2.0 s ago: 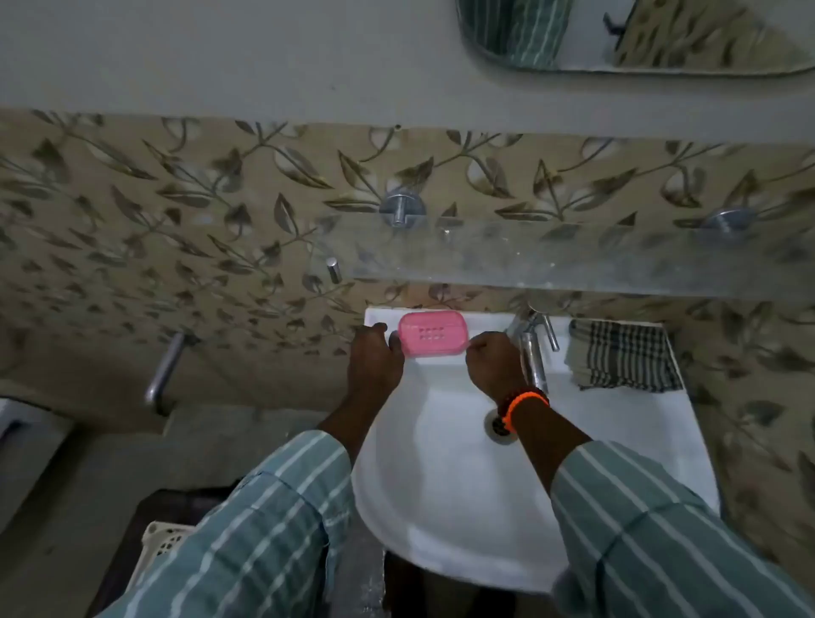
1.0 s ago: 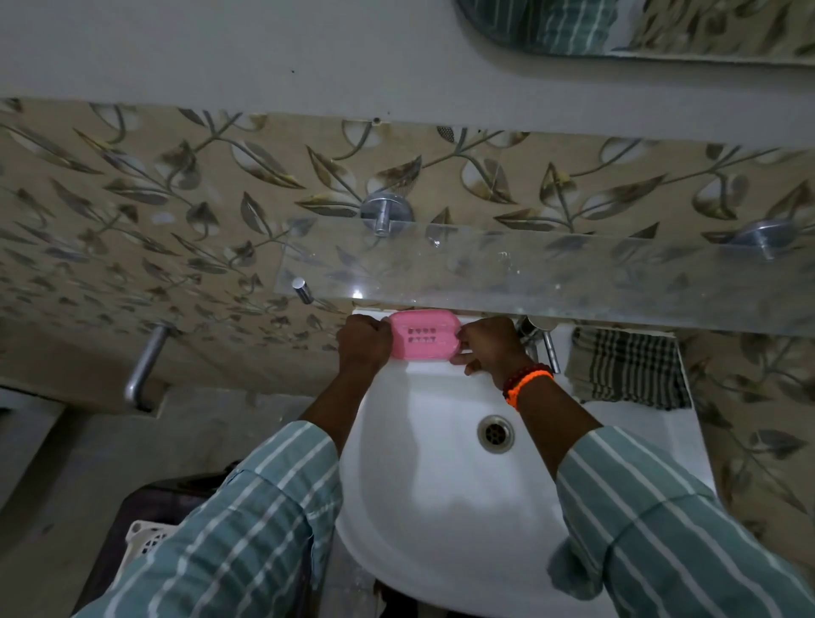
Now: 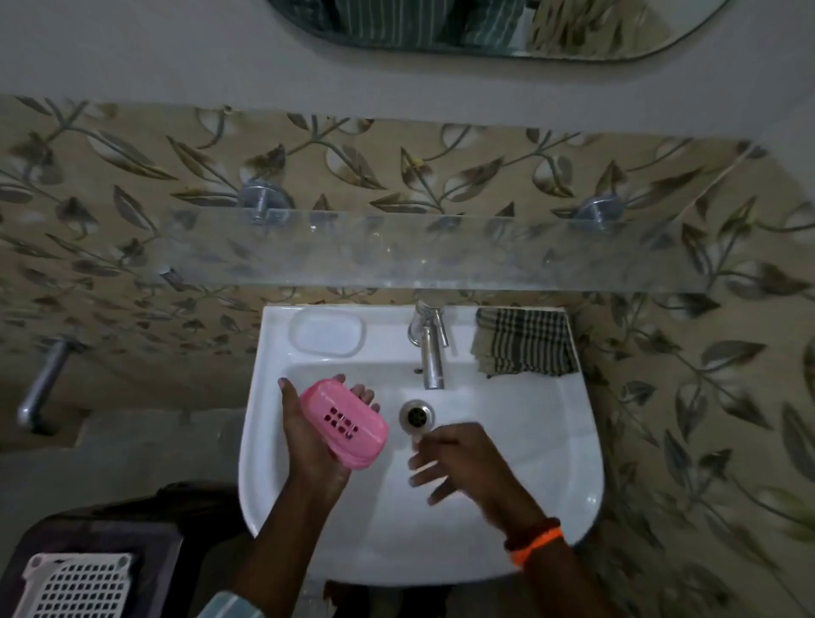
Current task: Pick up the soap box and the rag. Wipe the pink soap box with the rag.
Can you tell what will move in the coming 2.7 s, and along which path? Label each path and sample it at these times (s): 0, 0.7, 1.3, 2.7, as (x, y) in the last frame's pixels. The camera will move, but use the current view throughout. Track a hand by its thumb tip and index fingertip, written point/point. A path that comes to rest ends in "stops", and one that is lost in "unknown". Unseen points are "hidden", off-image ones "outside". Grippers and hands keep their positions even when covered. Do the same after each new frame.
pink soap box: (344, 423) (418, 486) (414, 504) (368, 484)
checked rag: (525, 342) (524, 335) (481, 495) (368, 543)
left hand: (291, 377)/(348, 378) (383, 427)/(438, 446) (364, 423)/(431, 429) (334, 411)/(406, 411)
right hand: (421, 448)/(417, 452) (527, 358)/(522, 354) (447, 481)/(445, 446) (370, 551)/(354, 489)

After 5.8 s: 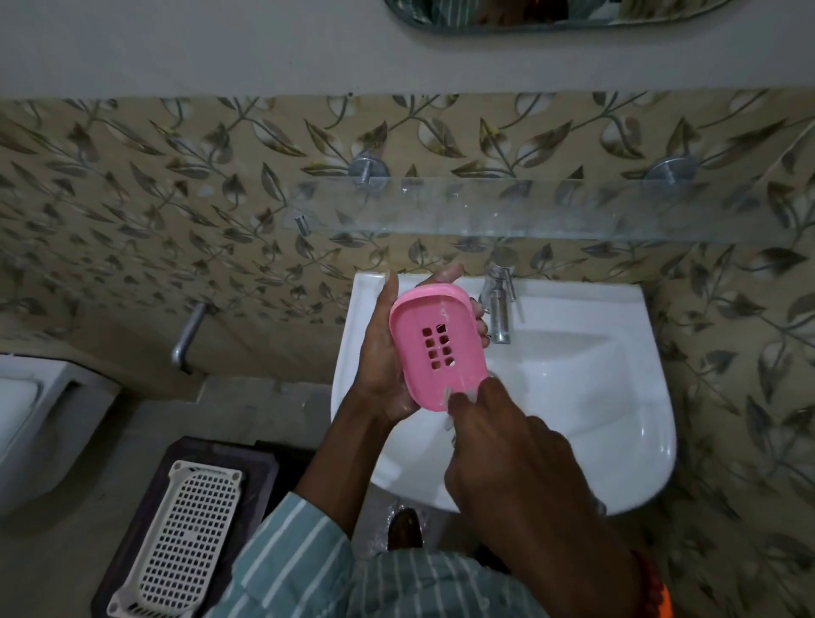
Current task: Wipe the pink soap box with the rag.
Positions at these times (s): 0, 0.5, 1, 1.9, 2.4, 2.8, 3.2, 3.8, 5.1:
pink soap box: (439, 347) (439, 352) (438, 359) (443, 365) (452, 385) (449, 412) (454, 415) (438, 427) (435, 433)
checked rag: (453, 414) (411, 448) (408, 450) (421, 471) (467, 404) (466, 386) (485, 394) (469, 431) (486, 397)
right hand: (466, 452)/(453, 423) (414, 444)/(405, 428) (413, 409)/(400, 381) (426, 441)/(430, 415) (461, 423)/(468, 396) (456, 377)/(450, 362) (481, 377)/(474, 353) (474, 454)/(459, 427) (485, 422)/(475, 399)

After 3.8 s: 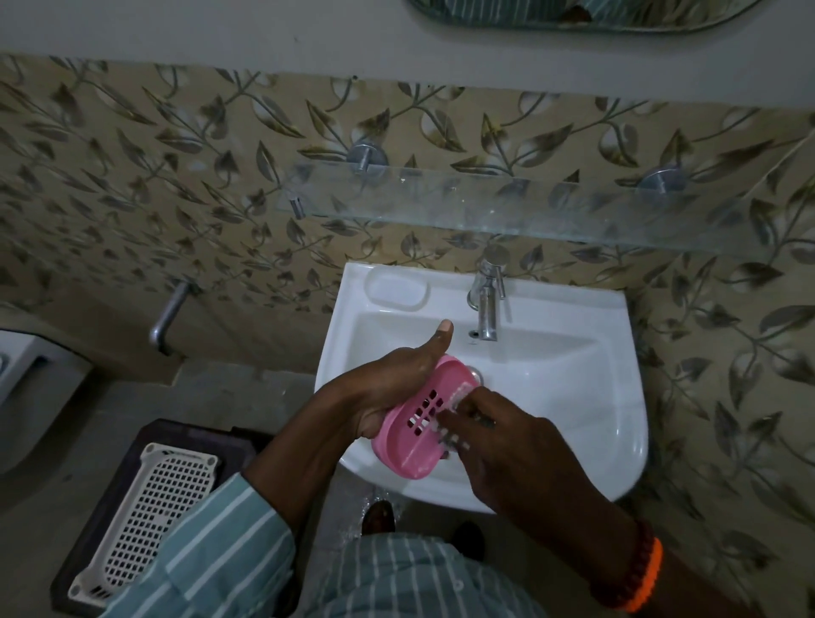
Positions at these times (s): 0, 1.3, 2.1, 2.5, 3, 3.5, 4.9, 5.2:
pink soap box: (423, 418) (420, 424) (413, 430) (419, 426) (416, 431) (417, 424) (434, 387) (442, 377)
checked rag: (453, 423) (473, 390) (463, 403) (460, 483) (462, 444) (463, 407) (443, 445) (454, 462)
left hand: (456, 329)/(460, 381) (441, 329)/(462, 391) (445, 339)/(453, 406) (451, 336)/(452, 400) (457, 340)/(460, 405) (445, 335)/(460, 390) (439, 289)/(461, 340) (423, 282)/(462, 326)
right hand: (457, 446)/(444, 418) (470, 415)/(462, 392) (479, 431)/(467, 419) (452, 445)/(440, 434) (468, 445)/(455, 437) (468, 410)/(463, 402) (443, 444)/(439, 441) (437, 432)/(434, 428)

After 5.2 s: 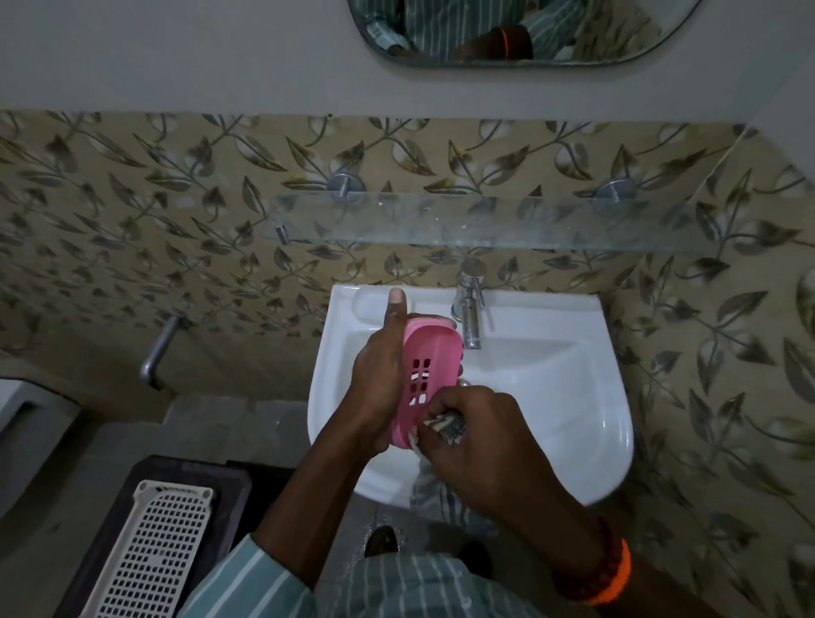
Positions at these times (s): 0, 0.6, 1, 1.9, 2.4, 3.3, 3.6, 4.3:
pink soap box: (425, 380) (420, 383) (419, 374) (426, 396) (427, 364) (428, 413) (441, 436) (425, 417)
checked rag: (442, 459) (450, 406) (442, 469) (460, 383) (434, 450) (450, 454) (460, 402) (450, 421)
left hand: (401, 292)/(441, 332) (391, 291)/(441, 324) (383, 284)/(438, 312) (397, 310)/(440, 345) (392, 315)/(445, 335) (386, 329)/(442, 354) (408, 352)/(472, 384) (425, 315)/(460, 367)
right hand: (424, 431)/(421, 428) (432, 403)/(440, 393) (423, 417)/(428, 412) (440, 380)/(447, 367) (409, 405)/(414, 384) (453, 429)/(465, 412) (459, 411)/(455, 386) (450, 434)/(443, 397)

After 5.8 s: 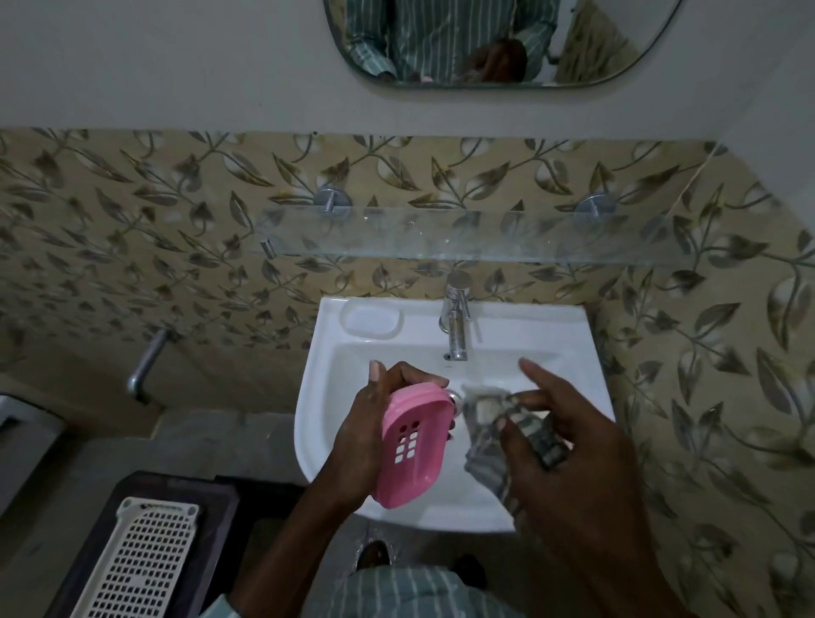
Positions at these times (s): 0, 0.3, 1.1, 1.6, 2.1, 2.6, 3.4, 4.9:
pink soap box: (413, 446) (426, 460) (433, 480) (443, 484) (439, 464) (438, 460) (437, 430) (460, 434)
checked rag: (507, 443) (455, 433) (465, 415) (463, 426) (494, 448) (483, 476) (475, 417) (502, 409)
left hand: (387, 359)/(436, 387) (429, 369)/(454, 360) (434, 428)/(472, 414) (428, 445)/(482, 415) (427, 472)/(439, 336) (439, 429)/(409, 332) (446, 419)/(470, 412) (469, 437)/(464, 390)
right hand: (505, 424)/(507, 370) (456, 453)/(430, 395) (459, 458)/(429, 421) (476, 460)/(446, 411) (492, 445)/(485, 387) (452, 449)/(464, 400) (474, 434)/(459, 410) (494, 418)/(493, 386)

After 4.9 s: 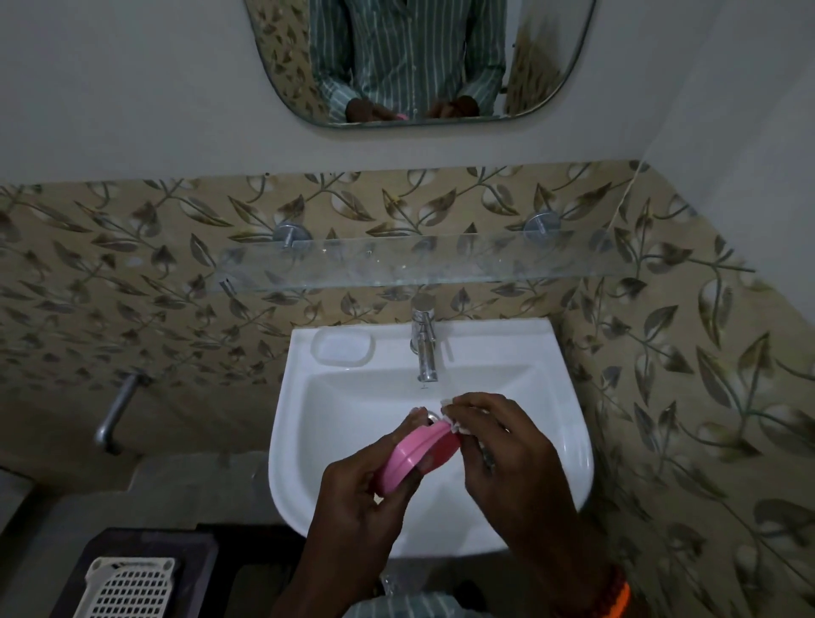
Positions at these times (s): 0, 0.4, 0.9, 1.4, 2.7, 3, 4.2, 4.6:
pink soap box: (418, 457) (410, 465) (403, 484) (420, 422) (396, 482) (416, 471) (383, 455) hidden
checked rag: (461, 428) (465, 452) (438, 418) (412, 452) (458, 467) (466, 472) (439, 451) (434, 430)
left hand: (426, 460)/(420, 413) (448, 504)/(439, 453) (423, 496)/(441, 460) (414, 513)/(431, 465) (382, 541)/(428, 466) (416, 523)/(429, 421) (395, 428)/(364, 349) unknown
right hand: (454, 438)/(451, 406) (447, 455)/(442, 403) (439, 464)/(409, 441) (415, 497)/(381, 478) (439, 445)/(420, 399) (441, 427)/(425, 410) (410, 444)/(396, 392) (441, 439)/(428, 399)

